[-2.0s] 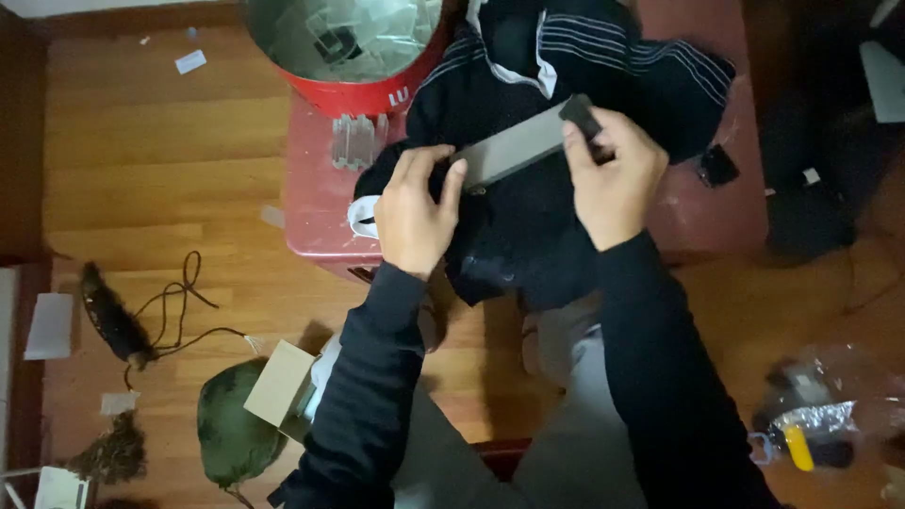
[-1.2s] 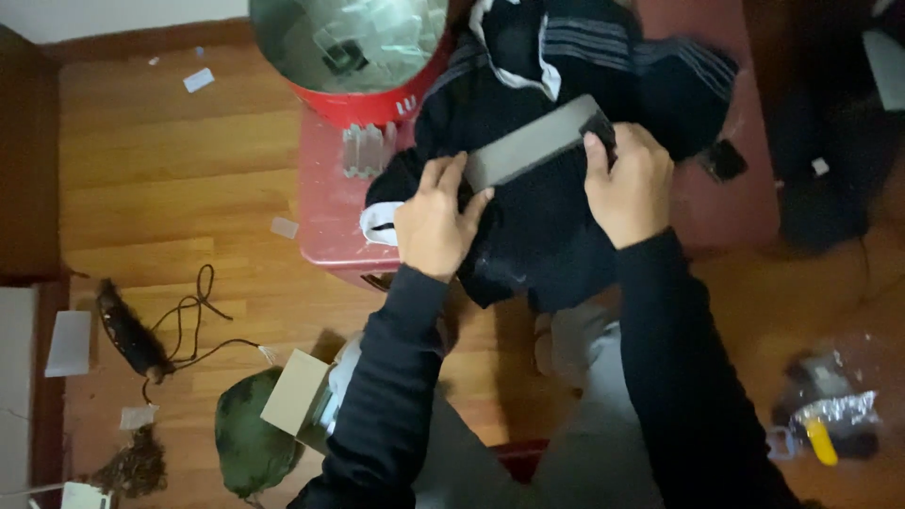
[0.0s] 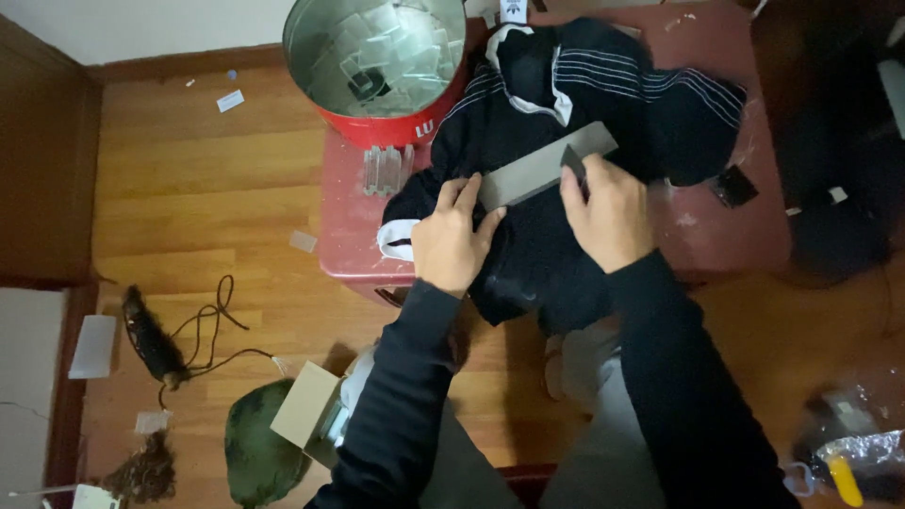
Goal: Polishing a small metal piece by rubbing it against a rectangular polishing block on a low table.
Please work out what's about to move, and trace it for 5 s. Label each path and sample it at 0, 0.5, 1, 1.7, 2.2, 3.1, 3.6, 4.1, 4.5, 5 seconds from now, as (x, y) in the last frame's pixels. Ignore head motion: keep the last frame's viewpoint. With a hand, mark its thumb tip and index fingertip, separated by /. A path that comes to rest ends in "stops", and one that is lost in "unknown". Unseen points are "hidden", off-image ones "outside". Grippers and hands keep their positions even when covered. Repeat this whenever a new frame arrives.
small dark glossy square piece: (573, 164) (601, 147) (582, 154) (572, 166) (591, 156) (592, 146) (567, 159) (556, 163) (566, 163) (515, 183)
right hand: (562, 170)/(577, 176) (592, 157)/(613, 154) (571, 170)/(589, 164) (565, 180)/(585, 173) (583, 169)/(601, 162) (585, 165)/(602, 157) (559, 179)/(570, 171) (566, 179)/(569, 168) (555, 174)/(574, 178) (515, 195)/(529, 200)

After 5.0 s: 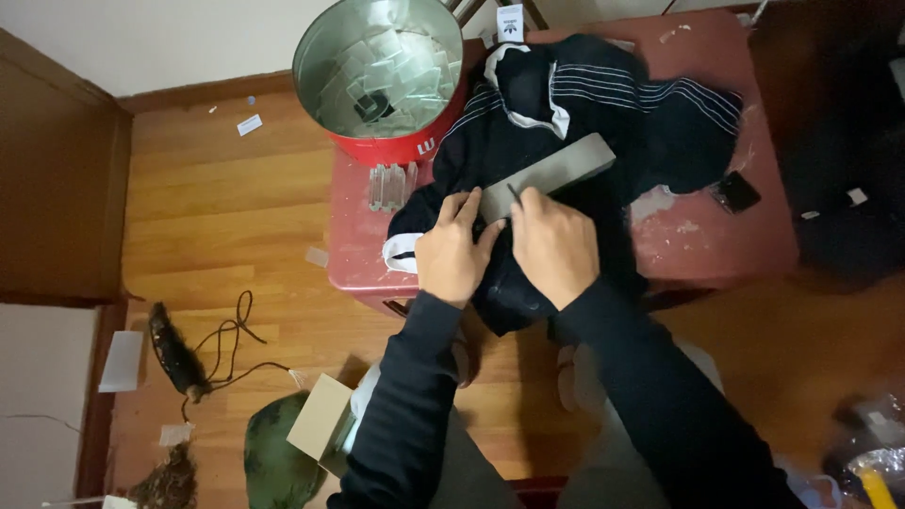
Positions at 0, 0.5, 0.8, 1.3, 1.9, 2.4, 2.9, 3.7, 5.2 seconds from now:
small dark glossy square piece: (515, 197) (559, 179) (551, 188) (503, 208) (493, 211) (537, 188) (577, 166) (526, 195) (538, 182)
right hand: (515, 208)/(529, 212) (566, 193)/(574, 185) (544, 195)/(560, 199) (497, 221)/(515, 217) (501, 222)/(505, 219) (541, 198)/(550, 198) (577, 175)/(588, 178) (512, 201)/(532, 194) (536, 193)/(551, 199)

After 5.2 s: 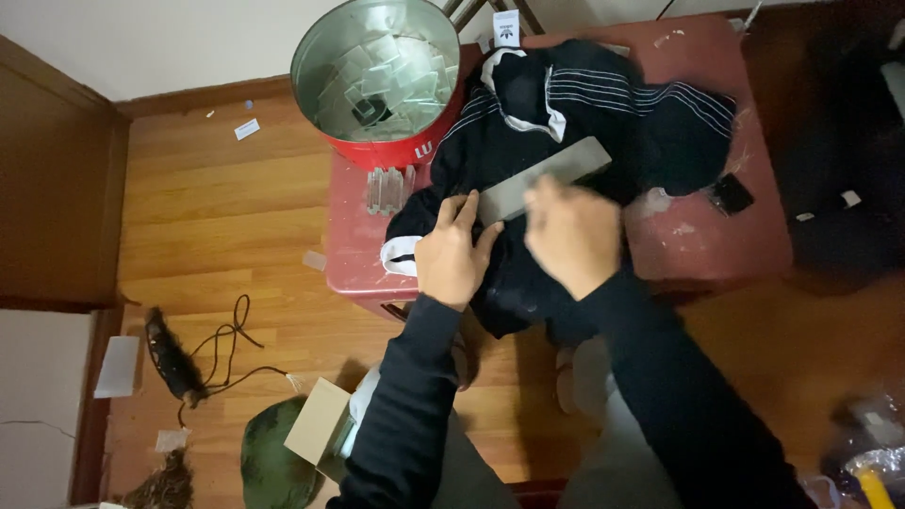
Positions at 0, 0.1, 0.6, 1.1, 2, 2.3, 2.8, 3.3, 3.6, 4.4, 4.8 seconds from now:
small dark glossy square piece: (533, 185) (508, 204) (505, 203) (607, 161) (516, 207) (519, 209) (531, 202) stops
left hand: (499, 227)/(474, 192) (497, 230)/(473, 193) (499, 230)/(473, 193) (501, 219)/(473, 192) (523, 230)/(505, 193) (487, 209)/(496, 205) (491, 204)/(491, 192) (499, 210)/(501, 195) (495, 209)/(502, 193) (507, 215)/(507, 198) (505, 215)/(505, 196)
right hand: (531, 196)/(546, 202) (501, 211)/(519, 217) (515, 215)/(518, 210) (612, 144)/(606, 184) (530, 195)/(495, 205) (527, 197)/(500, 210) (536, 188)/(540, 216) (532, 192)/(536, 222) (534, 193)/(537, 221) (530, 198)/(513, 216) (533, 199)/(517, 214)

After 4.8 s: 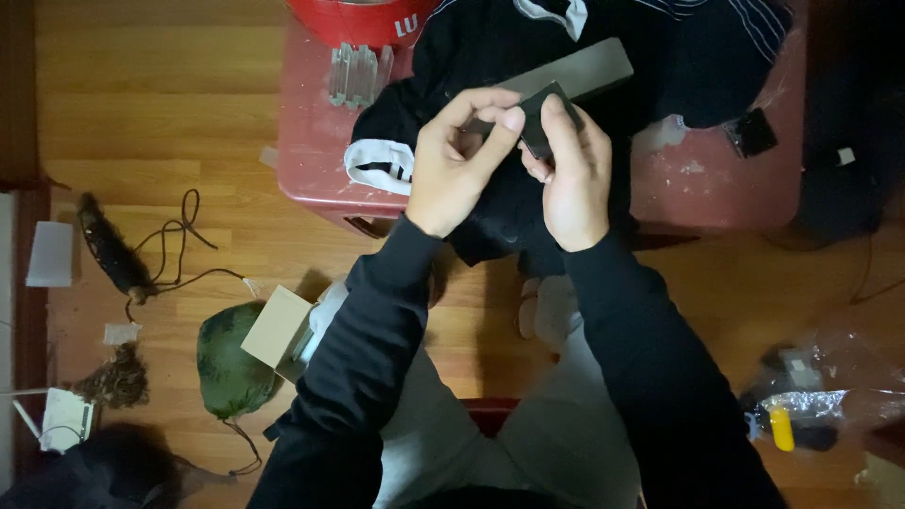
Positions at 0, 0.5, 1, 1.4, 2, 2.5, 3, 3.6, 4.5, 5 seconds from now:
small dark glossy square piece: (544, 116) (545, 114) (521, 125) (527, 114) (532, 102) (608, 72) (599, 80) (608, 71) (601, 75) (593, 71)
left hand: (516, 126)/(519, 99) (531, 121)/(529, 104) (488, 97)/(496, 97) (494, 93)/(513, 89) (482, 91)/(502, 78) (478, 93)/(472, 74) (504, 138)/(473, 94) (501, 134)/(477, 86) (497, 135)/(476, 85) (514, 127)/(475, 74)
right hand: (556, 108)/(531, 126) (556, 102)/(527, 127) (502, 118)/(526, 145) (504, 110)/(537, 127) (523, 108)/(539, 88) (597, 81)/(613, 76) (590, 94)/(610, 93) (597, 91)/(620, 84) (592, 96)/(601, 90) (568, 82)/(566, 106)

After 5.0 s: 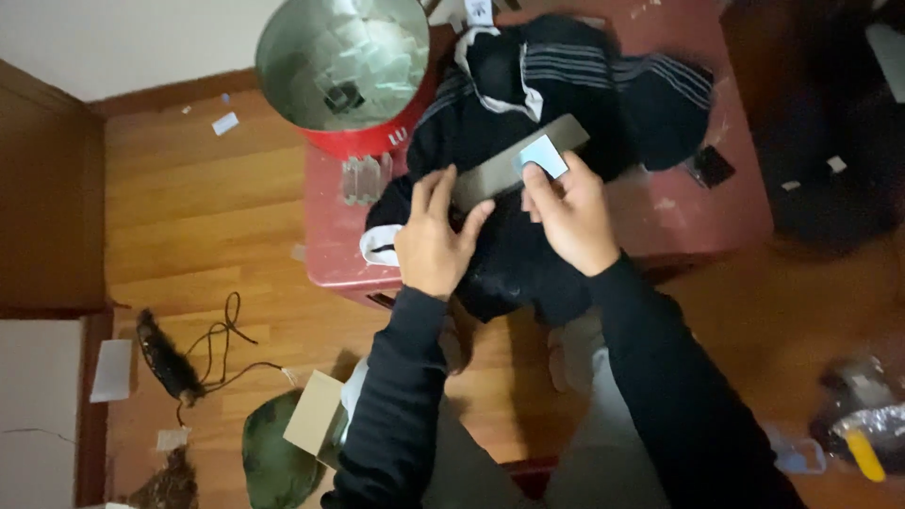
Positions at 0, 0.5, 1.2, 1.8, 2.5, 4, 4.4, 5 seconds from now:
small dark glossy square piece: (543, 157) (519, 189) (469, 180) (470, 182) (475, 205) (507, 181) (539, 157) (545, 155)
left hand: (490, 206)/(454, 171) (479, 200)/(486, 185) (443, 185)/(443, 174) (450, 188)/(446, 176) (463, 199)/(467, 189) (476, 206)/(450, 158) (438, 187)/(427, 167) (440, 191)/(431, 170)
right hand: (525, 168)/(528, 185) (519, 180)/(521, 204) (503, 198)/(509, 219) (518, 215)/(488, 175) (486, 225)/(493, 209) (522, 183)/(522, 200) (546, 167)/(556, 183) (556, 163)/(559, 161)

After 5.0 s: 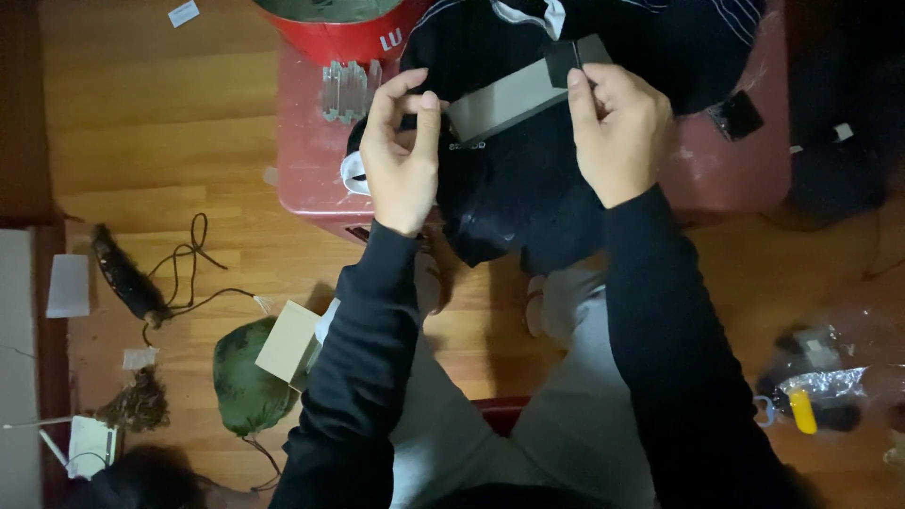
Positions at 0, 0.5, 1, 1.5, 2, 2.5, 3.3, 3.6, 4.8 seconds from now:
small dark glossy square piece: (564, 64) (493, 108) (495, 109) (485, 108) (493, 115) (486, 112) (478, 99) (462, 86) (484, 113)
left hand: (433, 102)/(424, 75) (473, 124)/(472, 97) (467, 121)/(471, 94) (464, 119)/(466, 94) (473, 123)/(472, 97) (469, 121)/(468, 94) (466, 105)/(463, 78) (439, 91)/(435, 68) (474, 105)/(481, 71)
right hand: (576, 75)/(580, 73) (522, 106)/(517, 124) (485, 156)/(500, 140) (519, 112)/(512, 126) (535, 95)/(516, 100) (510, 118)/(509, 97) (496, 115)/(494, 64) (494, 122)/(487, 65) (466, 152)/(484, 68)

